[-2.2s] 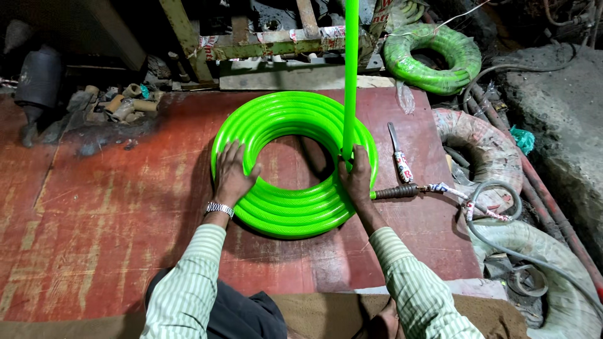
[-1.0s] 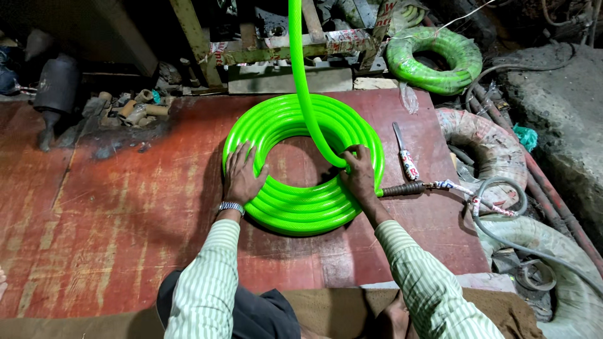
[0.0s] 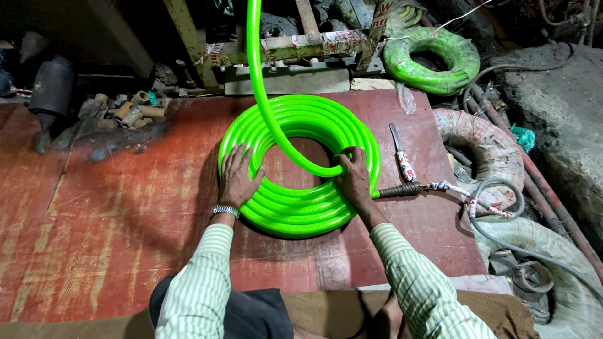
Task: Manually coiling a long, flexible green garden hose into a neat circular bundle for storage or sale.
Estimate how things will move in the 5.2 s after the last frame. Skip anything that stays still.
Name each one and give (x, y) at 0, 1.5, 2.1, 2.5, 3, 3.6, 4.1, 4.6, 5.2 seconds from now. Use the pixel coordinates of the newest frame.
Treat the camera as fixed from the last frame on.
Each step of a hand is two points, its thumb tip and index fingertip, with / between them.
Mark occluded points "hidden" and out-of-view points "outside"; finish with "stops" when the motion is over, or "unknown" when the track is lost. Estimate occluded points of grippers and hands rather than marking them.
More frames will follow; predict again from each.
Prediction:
bright green garden hose: (298, 124) (295, 123) (294, 125) (292, 125) (291, 123) stops
left hand: (263, 168)/(251, 150) (230, 137)/(223, 123) (244, 145)/(225, 127) (254, 153)/(233, 133) (258, 158)/(248, 129) (260, 155)/(255, 124) (258, 158)/(249, 130) (251, 152)/(254, 139) (249, 153)/(253, 141)
right hand: (341, 173)/(336, 163) (355, 155)/(346, 143) (343, 155)/(345, 146) (344, 156)/(346, 147) (340, 152)/(343, 142) (335, 58)/(325, 65) (394, 283)/(403, 283) (394, 75)/(401, 70) (360, 54)/(367, 50)

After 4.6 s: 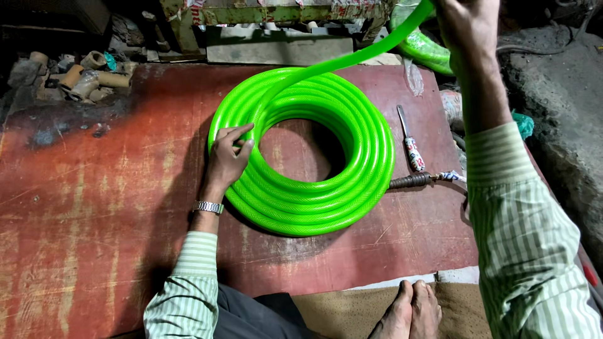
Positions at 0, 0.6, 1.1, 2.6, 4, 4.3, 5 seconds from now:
left hand: (250, 141)/(252, 124) (247, 141)/(250, 126) (248, 141)/(252, 126) (257, 139)/(257, 123) (266, 103)/(281, 96) (268, 103)/(281, 94) (260, 106)/(267, 97)
right hand: (429, 55)/(438, 49) (407, 27)/(416, 22) (396, 57)/(406, 51) (372, 130)/(386, 116) (369, 158)/(377, 142) (367, 159)/(369, 145) (363, 165)/(362, 149)

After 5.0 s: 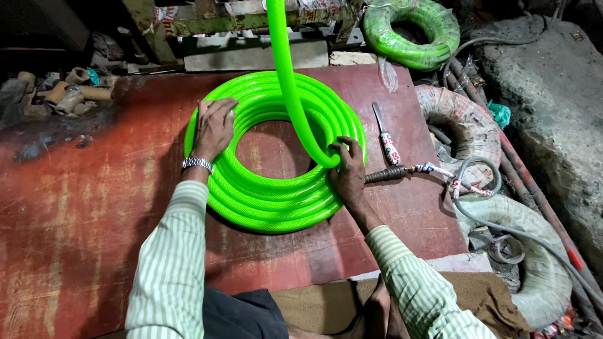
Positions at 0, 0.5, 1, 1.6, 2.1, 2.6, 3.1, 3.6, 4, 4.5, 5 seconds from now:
left hand: (232, 112)/(239, 103) (236, 123)/(237, 109) (228, 125)/(233, 118) (216, 141)/(223, 131) (220, 148)/(221, 131) (220, 148)/(212, 128) (226, 157)/(217, 139) (224, 160)/(216, 146) (217, 144)/(198, 133) (219, 149)/(193, 126) (217, 150)/(212, 119)
right hand: (335, 163)/(331, 148) (333, 162)/(332, 148) (332, 162)/(332, 148) (346, 152)/(351, 126) (338, 138)/(347, 124) (337, 144)/(344, 129) (337, 146)/(345, 131) (337, 147)/(344, 133) (322, 166)/(341, 146) (320, 171)/(343, 150) (259, 101)/(260, 99)

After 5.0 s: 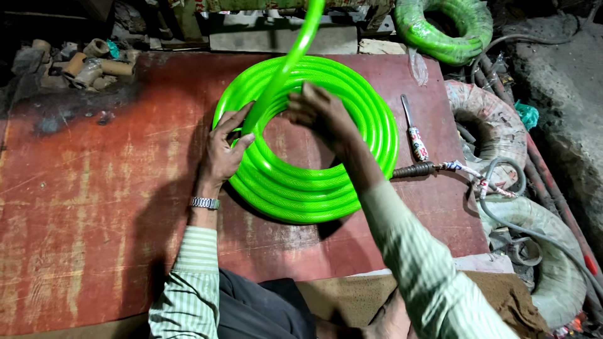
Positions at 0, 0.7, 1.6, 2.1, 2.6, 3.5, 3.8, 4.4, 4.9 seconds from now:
left hand: (251, 137)/(249, 104) (252, 136)/(249, 105) (248, 134)/(246, 115) (247, 134)/(244, 115) (248, 134)/(247, 117) (249, 134)/(249, 116) (250, 135)/(248, 116) (247, 124)/(249, 112) (250, 99)/(263, 83)
right hand: (305, 88)/(300, 85) (401, 277)/(411, 279) unknown

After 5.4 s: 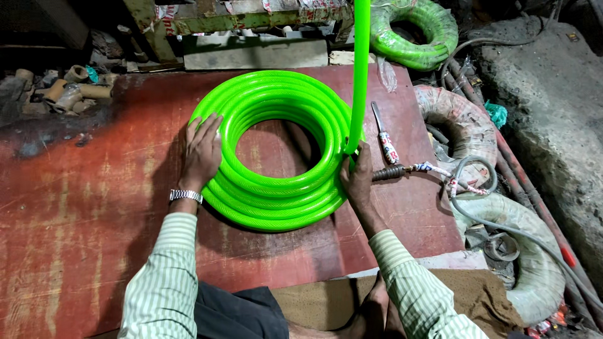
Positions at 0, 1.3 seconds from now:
left hand: (216, 133)/(222, 117) (309, 58)/(307, 38)
right hand: (347, 156)/(354, 140) (347, 168)/(342, 148)

